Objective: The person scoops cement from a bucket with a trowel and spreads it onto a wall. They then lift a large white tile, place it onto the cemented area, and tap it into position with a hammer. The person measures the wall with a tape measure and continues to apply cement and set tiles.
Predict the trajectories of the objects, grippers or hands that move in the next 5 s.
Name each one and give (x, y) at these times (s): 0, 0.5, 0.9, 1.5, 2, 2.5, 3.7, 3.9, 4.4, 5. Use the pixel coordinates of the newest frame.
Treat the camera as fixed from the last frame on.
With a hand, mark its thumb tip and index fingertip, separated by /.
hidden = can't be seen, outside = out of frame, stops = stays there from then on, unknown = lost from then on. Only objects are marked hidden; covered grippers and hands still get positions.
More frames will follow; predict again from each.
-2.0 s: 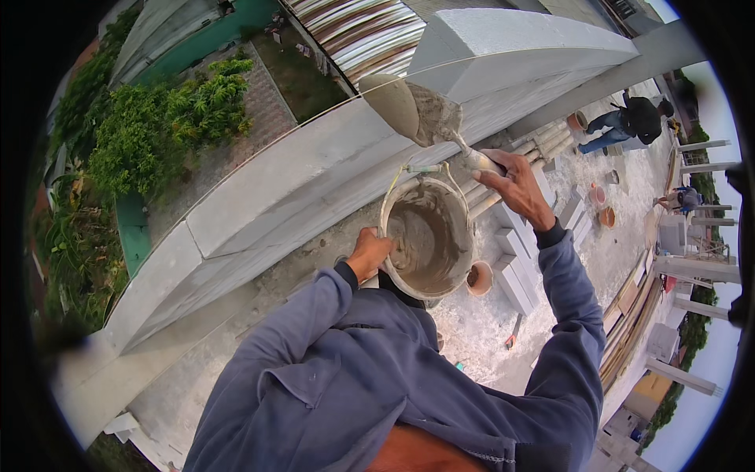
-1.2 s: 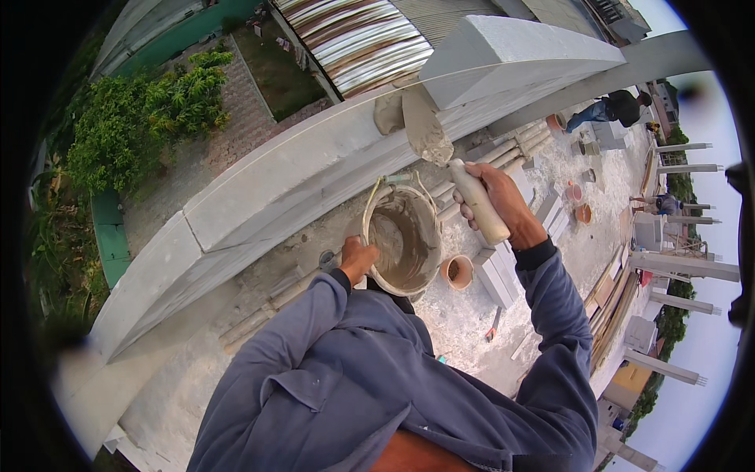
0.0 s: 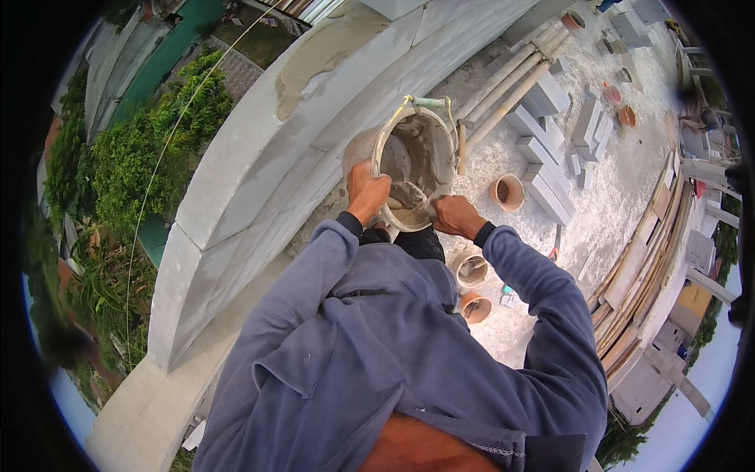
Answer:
plastic cement bucket: (409, 165) (388, 177) (386, 182) (379, 186) (376, 192) (393, 194) (398, 179) (400, 168) (406, 166) (380, 184)
wooden-handled trowel: (409, 201) (423, 187) (436, 146) (413, 129) (306, 115) (345, 119) (428, 160) (416, 161) (432, 197) (434, 182)
left hand: (384, 179)/(383, 173) (355, 210)/(357, 197) (353, 218)/(355, 209) (346, 215)/(347, 211) (353, 222)/(351, 219) (371, 218)/(370, 217) (372, 202)/(371, 202) (381, 187)/(381, 183) (391, 195)/(390, 188) (353, 216)/(352, 210)
right hand: (437, 218)/(443, 215) (465, 201)/(471, 202) (506, 153)/(507, 144) (486, 128)/(495, 115) (354, 128)/(331, 106) (383, 175)/(380, 170) (461, 172)/(461, 163) (448, 179)/(451, 176) (460, 205)/(461, 205) (483, 195)/(484, 187)

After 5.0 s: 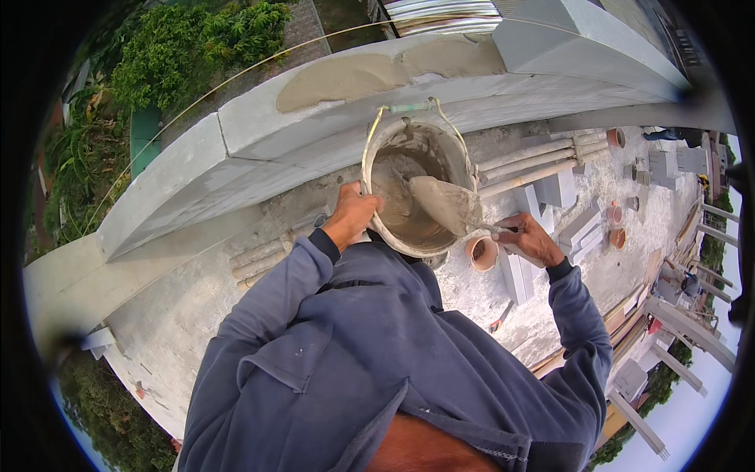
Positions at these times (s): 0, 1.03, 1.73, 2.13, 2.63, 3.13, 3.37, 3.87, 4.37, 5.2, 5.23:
plastic cement bucket: (418, 189) (363, 227) (344, 236) (348, 211) (359, 219) (349, 218) (340, 216) (331, 222) (327, 223) (339, 241) (339, 244)
wooden-handled trowel: (461, 211) (312, 125) (272, 154) (243, 195) (388, 218) (350, 252) (367, 244) (340, 193) (283, 127) (276, 148) (266, 150)
left hand: (380, 204)/(380, 198) (336, 229)/(338, 226) (325, 237)/(325, 232) (315, 224)/(322, 222) (326, 227)/(326, 223) (321, 229)/(323, 221) (305, 235)/(309, 229) (294, 234)/(299, 225) (298, 238)/(301, 232) (319, 239)/(318, 236) (320, 237)/(319, 235)
right hand: (497, 241)/(497, 236) (343, 161)/(339, 135) (286, 172)/(286, 192) (244, 227)/(267, 250) (404, 243)/(410, 238) (369, 264)/(381, 266) (387, 259)/(398, 255) (376, 211)/(397, 210) (309, 159)/(309, 142) (283, 200)/(295, 183) (276, 204)/(288, 187)

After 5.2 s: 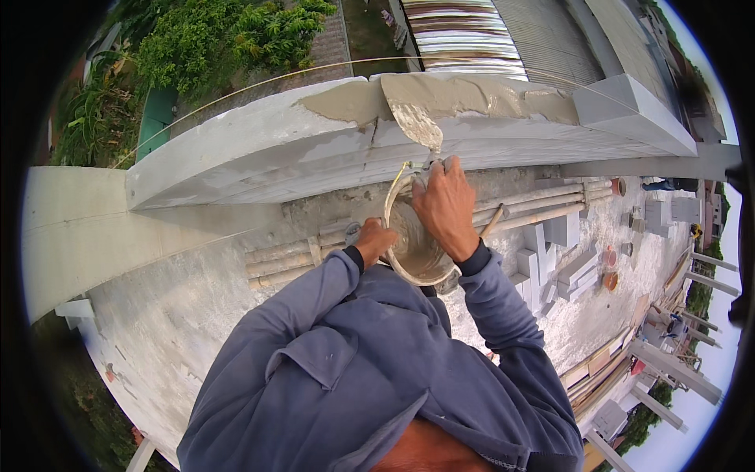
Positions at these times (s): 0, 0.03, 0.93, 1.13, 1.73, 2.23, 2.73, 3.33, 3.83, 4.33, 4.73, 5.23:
plastic cement bucket: (412, 242) (412, 244) (421, 225) (407, 247) (395, 234) (410, 219) (447, 214) (476, 215) (482, 206) (478, 207) (450, 218) (458, 220)
wooden-handled trowel: (425, 132) (414, 131) (403, 86) (365, 149) (384, 186) (487, 142) (535, 191) (441, 238) (500, 229) (545, 115) (542, 162) (530, 136)
left hand: (394, 236)/(389, 234) (395, 235)/(390, 234) (389, 232)/(387, 230) (388, 231)/(385, 229) (370, 235)/(367, 229) (384, 231)/(381, 229) (416, 215)/(410, 209) (458, 213)/(456, 207) (448, 206)/(449, 201) (443, 212)/(439, 209) (422, 225)/(419, 222) (429, 224)/(428, 221)
right hand: (418, 182)/(434, 169) (410, 184)/(426, 171) (415, 137)/(427, 125) (384, 188)/(394, 167) (405, 215)/(417, 211) (490, 189)/(502, 173) (535, 231)/(544, 230) (448, 257)/(450, 253) (518, 253)/(518, 257) (550, 151)/(562, 140) (538, 193)/(549, 186) (545, 140)/(538, 155)

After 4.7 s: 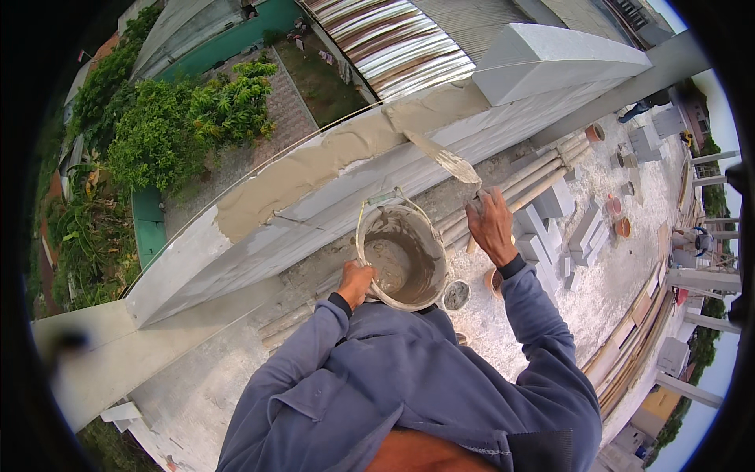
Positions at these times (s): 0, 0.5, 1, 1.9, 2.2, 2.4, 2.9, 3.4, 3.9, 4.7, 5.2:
plastic cement bucket: (401, 255) (408, 255) (396, 270) (411, 247) (407, 245) (407, 246) (406, 245) (397, 249) stops
wooden-handled trowel: (460, 169) (420, 157) (325, 218) (454, 144) (463, 145) (467, 128) (382, 158) (312, 179) (419, 155) (417, 240) (408, 275)
right hand: (467, 203)/(477, 190) (436, 154)/(438, 172) (348, 237)/(367, 230) (483, 141)/(493, 159) (481, 145)/(486, 149) (491, 120)/(496, 136) (408, 152)/(419, 153) (341, 168)/(338, 169) (435, 175)/(459, 189) (435, 264)/(440, 258) (428, 292)/(432, 285)

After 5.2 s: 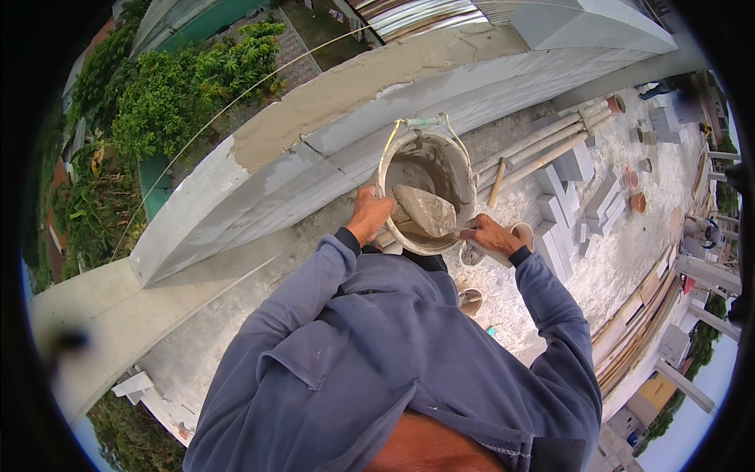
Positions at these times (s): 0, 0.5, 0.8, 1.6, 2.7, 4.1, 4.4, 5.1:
plastic cement bucket: (426, 189) (416, 199) (413, 216) (409, 225) (405, 199) (519, 163) (511, 155) (521, 137)
wooden-handled trowel: (438, 217) (414, 173) (281, 141) (264, 188) (251, 144) (491, 190) (521, 184) (563, 92)
left hand: (392, 202)/(393, 196) (384, 206)/(381, 206) (380, 216)/(379, 212) (381, 213)/(372, 210) (379, 215)/(375, 217) (495, 164)/(494, 159) (478, 162)/(481, 157) (489, 146)/(489, 142)
right hand: (459, 236)/(461, 230) (454, 201)/(470, 206) (319, 179)/(316, 155) (295, 190)/(304, 209) (276, 141)/(269, 138) (500, 203)/(508, 208) (534, 215)/(539, 211) (590, 124)/(592, 123)

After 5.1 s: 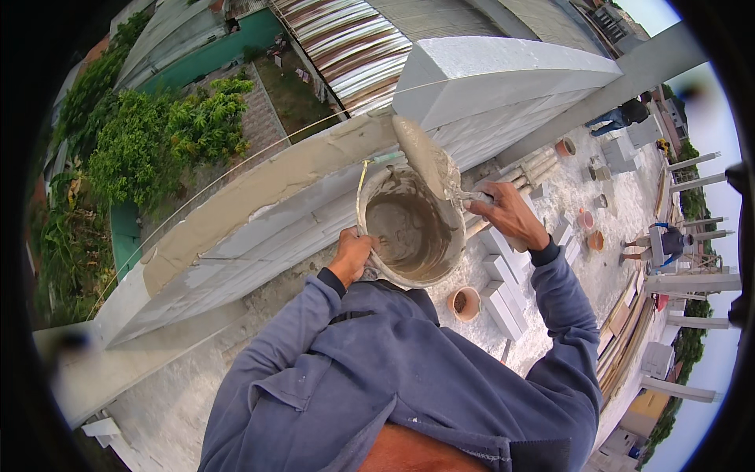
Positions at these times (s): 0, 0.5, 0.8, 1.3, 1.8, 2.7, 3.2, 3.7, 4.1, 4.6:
plastic cement bucket: (409, 227) (408, 234) (412, 236) (412, 241) (406, 250) (411, 256) (408, 257) (400, 251) (402, 240) (406, 229)
wooden-handled trowel: (441, 176) (462, 127) (467, 157) (447, 154) (428, 139) (483, 144) (441, 259) (411, 276) (434, 256) (432, 166)
left hand: (375, 241)/(377, 236) (379, 250)/(381, 245) (382, 250)/(381, 250) (383, 254)/(382, 256) (375, 259)/(375, 256) (380, 262)/(380, 261) (384, 255)/(384, 247) (366, 252)/(368, 248) (366, 246)/(367, 242) (368, 238)/(371, 233)
right hand: (471, 207)/(480, 202) (495, 135)/(493, 149) (497, 167)/(491, 180) (476, 161)/(479, 176) (456, 140)/(457, 159) (513, 151)/(513, 170) (453, 281)/(459, 280) (426, 297)/(438, 297) (451, 285)/(465, 286) (458, 193)/(472, 195)

